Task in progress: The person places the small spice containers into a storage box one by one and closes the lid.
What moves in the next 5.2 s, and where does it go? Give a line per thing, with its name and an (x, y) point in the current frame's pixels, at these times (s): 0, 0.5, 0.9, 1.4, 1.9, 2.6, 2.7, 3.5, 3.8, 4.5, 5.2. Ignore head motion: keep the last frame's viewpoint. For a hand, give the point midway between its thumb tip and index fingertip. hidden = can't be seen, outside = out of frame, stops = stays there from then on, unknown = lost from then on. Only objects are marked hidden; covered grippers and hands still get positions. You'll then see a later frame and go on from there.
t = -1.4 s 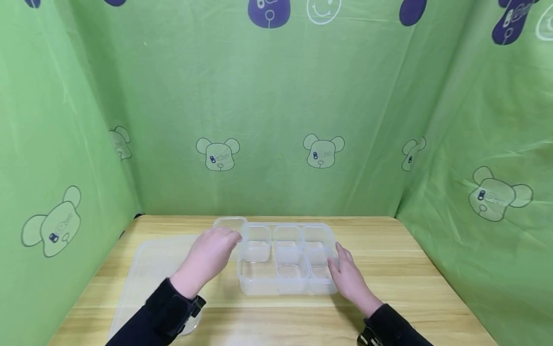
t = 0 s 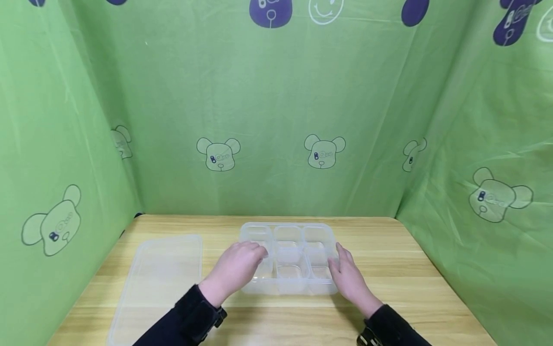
small clear plastic spice container: (257, 260) (258, 265) (258, 268) stops
left hand: (278, 256) (276, 259) (277, 262) (277, 267) (277, 269) (277, 271) (277, 272) (243, 269) (215, 271) (154, 274) (139, 292)

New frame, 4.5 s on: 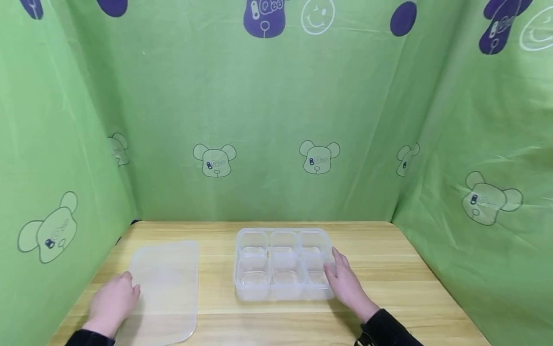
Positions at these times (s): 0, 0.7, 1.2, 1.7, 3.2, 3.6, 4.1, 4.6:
translucent rectangular plastic lid: (159, 290) (159, 290) (162, 290) (166, 289) (203, 261) (206, 244) (228, 213) (254, 210)
left hand: (150, 281) (134, 299) unknown

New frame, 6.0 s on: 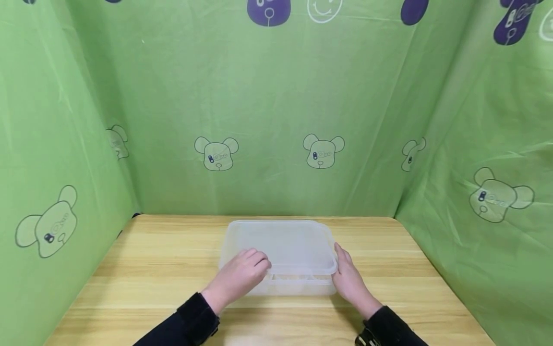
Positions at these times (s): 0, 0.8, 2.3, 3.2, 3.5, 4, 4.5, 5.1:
left hand: (281, 267) (285, 280) (245, 244) (243, 246) (246, 245) (250, 246) stops

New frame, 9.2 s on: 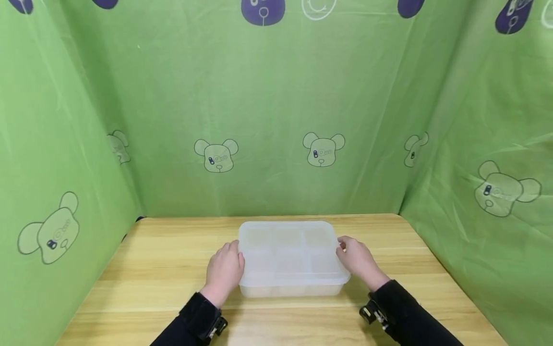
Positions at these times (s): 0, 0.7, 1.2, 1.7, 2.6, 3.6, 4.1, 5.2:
left hand: (254, 246) (253, 237) (250, 233) (255, 236) (256, 237) (256, 237) (256, 238) (252, 250)
right hand: (351, 242) (347, 232) (347, 232) (346, 233) stops

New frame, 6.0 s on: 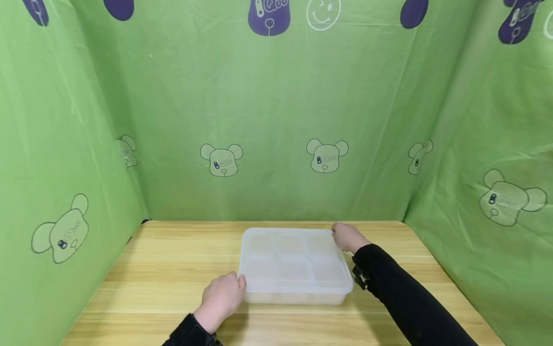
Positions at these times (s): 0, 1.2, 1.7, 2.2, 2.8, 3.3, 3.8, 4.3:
left hand: (255, 280) (252, 251) (258, 239) (264, 235) (268, 232) (269, 231) (268, 239) (272, 250)
right hand: (345, 233) (360, 253) (360, 267) (358, 281) (352, 295) (350, 298) (352, 296) (339, 257)

